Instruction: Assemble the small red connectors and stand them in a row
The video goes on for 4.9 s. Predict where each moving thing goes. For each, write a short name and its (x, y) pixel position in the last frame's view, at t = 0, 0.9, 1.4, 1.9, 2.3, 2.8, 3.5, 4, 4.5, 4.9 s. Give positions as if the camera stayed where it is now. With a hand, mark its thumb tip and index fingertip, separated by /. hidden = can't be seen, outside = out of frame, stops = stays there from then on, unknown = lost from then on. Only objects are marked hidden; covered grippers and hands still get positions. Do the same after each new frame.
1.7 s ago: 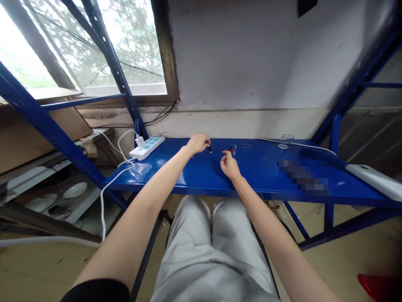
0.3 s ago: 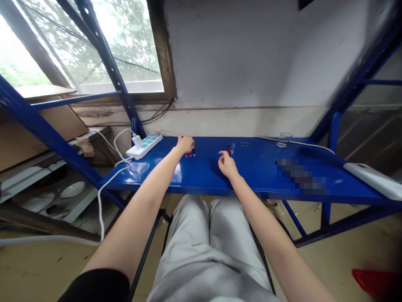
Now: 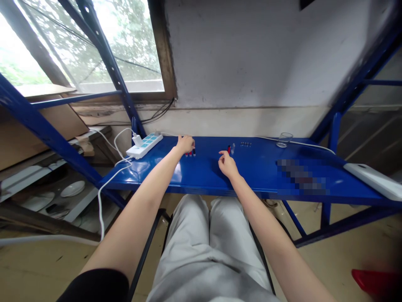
red connector sleeve: (229, 149) (229, 149) (229, 149) (229, 149) (230, 151) (230, 154) (233, 155) (224, 156) (214, 157) (213, 157)
left hand: (194, 147)/(193, 148) (195, 148)/(194, 147) (218, 148)/(220, 143) (228, 155)/(230, 144) (227, 154)/(231, 149) (226, 153)/(228, 152) (228, 155)/(233, 156) (228, 156)/(230, 157) (215, 158)/(213, 159) (212, 158)/(210, 157)
right hand: (221, 161)/(218, 154) (222, 160)/(219, 155) (243, 157)/(242, 151) (243, 157)/(240, 152) (242, 157)/(239, 152) (240, 157)/(236, 153) (238, 160)/(237, 154) (237, 160)/(234, 154) (228, 158)/(229, 155) (227, 156)/(229, 152)

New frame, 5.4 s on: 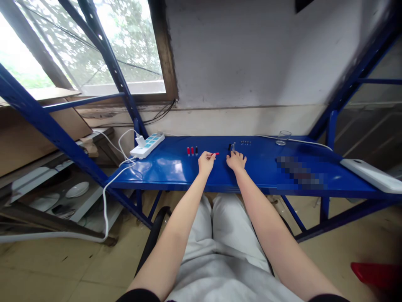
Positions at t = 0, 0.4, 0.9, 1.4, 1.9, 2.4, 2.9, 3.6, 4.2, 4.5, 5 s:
red connector sleeve: (216, 154) (216, 152) (215, 152) (214, 150) (214, 152) (216, 152) (212, 152) (215, 155) (210, 148) (201, 151) (201, 150)
clear connector tube: hidden (227, 146) (222, 150) (222, 150) (221, 151) (222, 150) (220, 152) (218, 156) (210, 153) (208, 153) (205, 153)
left hand: (215, 154)/(213, 156) (213, 153)/(212, 155) (213, 152)/(212, 154) (211, 151)/(211, 153) (211, 151)/(211, 155) (212, 152)/(212, 154) (209, 151)/(210, 155) (213, 153)/(213, 152) (195, 152)/(196, 152) (195, 154)/(197, 154) (196, 155)/(198, 155)
right hand: (229, 155)/(230, 152) (232, 150)/(231, 150) (228, 148)/(228, 151) (227, 148)/(227, 152) (227, 149)/(227, 152) (228, 148)/(228, 151) (226, 150)/(226, 153) (217, 156)/(217, 156) (208, 153)/(210, 153) (201, 155)/(202, 155) (201, 156)/(202, 156)

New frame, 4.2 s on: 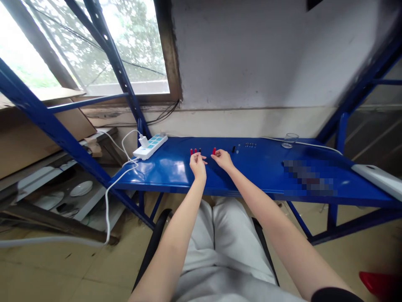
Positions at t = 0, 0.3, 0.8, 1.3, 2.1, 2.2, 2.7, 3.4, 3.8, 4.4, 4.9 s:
red connector sleeve: (215, 151) (205, 153) stops
clear connector tube: (214, 155) (212, 155) (209, 156) (206, 156) stops
black connector sleeve: (234, 149) (234, 149) (234, 149) (234, 149) (226, 150) (222, 154) (215, 159) (214, 157) (216, 157) (219, 158) (211, 151)
clear connector tube: (238, 149) (238, 149) (238, 149) (238, 149) (228, 154) (226, 155) (219, 158) (221, 156) (221, 157) (222, 158) hidden
left hand: (199, 155)/(200, 154) (199, 156)/(201, 157) (200, 158)/(202, 158) (213, 157)/(215, 163) (217, 160)/(219, 157) (217, 161)/(216, 151) (213, 160)/(213, 157) (212, 157)/(212, 157) (214, 156)/(213, 156) (217, 159)/(216, 158) (201, 156)/(204, 157)
right hand: (212, 156)/(214, 156) (205, 157)/(205, 157) (205, 158)/(206, 158) (238, 157)/(241, 157) (225, 153)/(227, 155) (222, 156)/(223, 157) (219, 159)/(217, 159) (224, 159)/(222, 157) (226, 157)/(222, 155) (221, 160)/(220, 156) (211, 155)/(212, 155)

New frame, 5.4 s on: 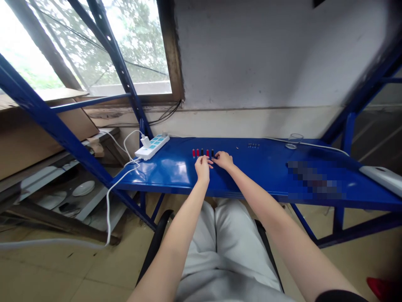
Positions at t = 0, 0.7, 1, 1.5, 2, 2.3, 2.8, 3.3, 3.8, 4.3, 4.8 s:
black connector sleeve: (213, 153) (213, 152) (213, 152) (213, 152) (213, 152) (213, 152) (213, 153) (215, 155) (219, 159) stops
clear connector tube: hidden (213, 157) (213, 157) (213, 157) (213, 157) (213, 157) (216, 157) (220, 158) (223, 159) hidden hidden
left hand: (205, 156)/(208, 158) (216, 160)/(218, 166) (216, 160)/(218, 165) (216, 160)/(219, 166) (215, 159)/(217, 164) (207, 156)/(210, 160) (203, 157)/(207, 159) (219, 157)/(214, 151) (217, 159)/(217, 157) stops
right hand: (213, 159)/(215, 157) (225, 163)/(222, 165) (225, 163)/(222, 165) (224, 164)/(222, 165) (224, 163)/(221, 165) (220, 160)/(219, 159) (211, 157)/(213, 156) (219, 158)/(217, 156) (228, 153)/(224, 157) (228, 152)/(228, 160) (227, 153)/(228, 161)

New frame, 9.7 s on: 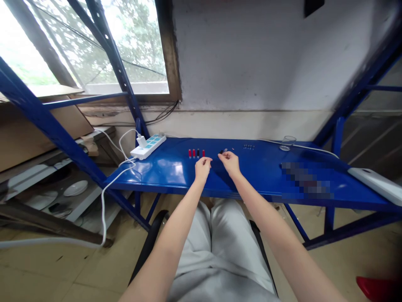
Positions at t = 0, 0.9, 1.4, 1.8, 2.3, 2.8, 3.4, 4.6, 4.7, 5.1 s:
red connector sleeve: (203, 153) (203, 153) (203, 153) (203, 153) (203, 153) (203, 153) (203, 153) (207, 152) (209, 153) (212, 159)
clear connector tube: hidden (203, 157) (203, 157) (203, 157) (203, 157) (203, 157) (203, 157) (210, 155) (213, 155) hidden
left hand: (209, 160)/(212, 161) (210, 162)/(214, 163) (210, 162)/(214, 163) (210, 162)/(214, 163) (207, 161)/(210, 161) (204, 159)/(206, 160) (197, 156)/(200, 159) (199, 155)/(201, 158) (203, 154)/(202, 154) (210, 157)/(210, 157)
right hand: (220, 154)/(222, 157) (228, 152)/(228, 152) (228, 152)/(229, 152) (232, 154)/(231, 154) (232, 154)/(231, 154) (231, 155)/(231, 154) (218, 162)/(217, 156) (207, 157)/(206, 155) (211, 158)/(209, 155) (219, 160)/(213, 156)

